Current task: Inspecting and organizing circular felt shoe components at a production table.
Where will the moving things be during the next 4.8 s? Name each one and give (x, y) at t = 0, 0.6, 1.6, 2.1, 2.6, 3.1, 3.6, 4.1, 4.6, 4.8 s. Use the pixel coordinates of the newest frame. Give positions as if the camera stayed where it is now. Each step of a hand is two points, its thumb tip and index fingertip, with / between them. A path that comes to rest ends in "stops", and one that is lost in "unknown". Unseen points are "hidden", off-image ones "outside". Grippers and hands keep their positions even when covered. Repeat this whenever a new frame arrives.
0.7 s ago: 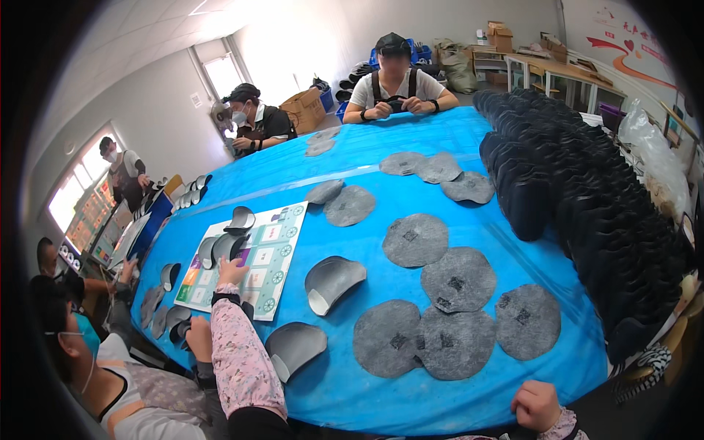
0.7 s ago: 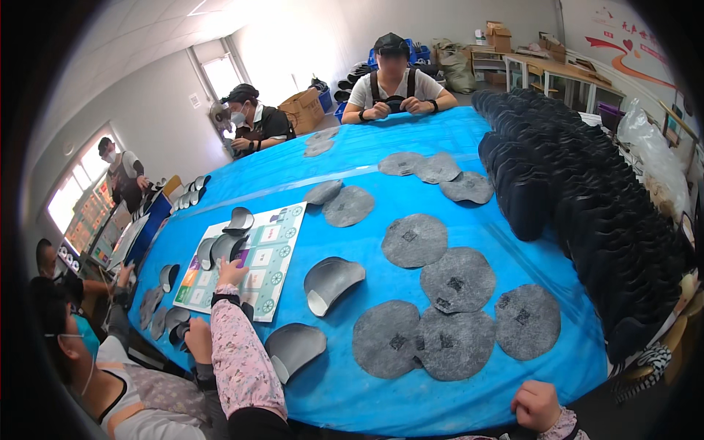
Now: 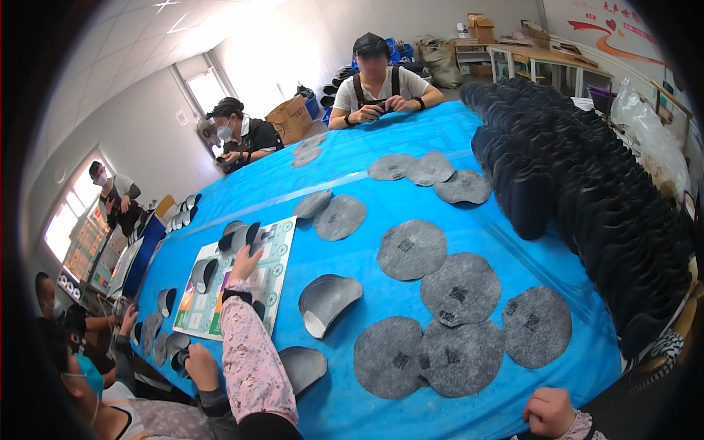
curved gray shoe piece with white tip: (329, 302) (329, 302) outside outside stops
round gray felt piece with black back: (389, 356) (389, 356) (389, 356) (389, 356) (356, 346) outside (441, 413) outside (417, 426) (415, 417)
curved gray shoe piece: (249, 238) (275, 240) stops
left hand: (260, 247)/(250, 240) (313, 309)/(284, 262) outside/(337, 415) (390, 394)/(387, 358) (328, 387)/(304, 356) outside outside/(370, 406) outside/(367, 402) outside/(302, 388) outside/(328, 370)
right hand: (534, 410)/(534, 415) (530, 408)/(530, 411) (482, 380)/(478, 366) (459, 374)/(451, 362) (466, 373)/(463, 349) (455, 435)/(434, 390) (463, 397)/(465, 377) (450, 433)/(445, 414) outside/(443, 417) (432, 427)/(444, 404)

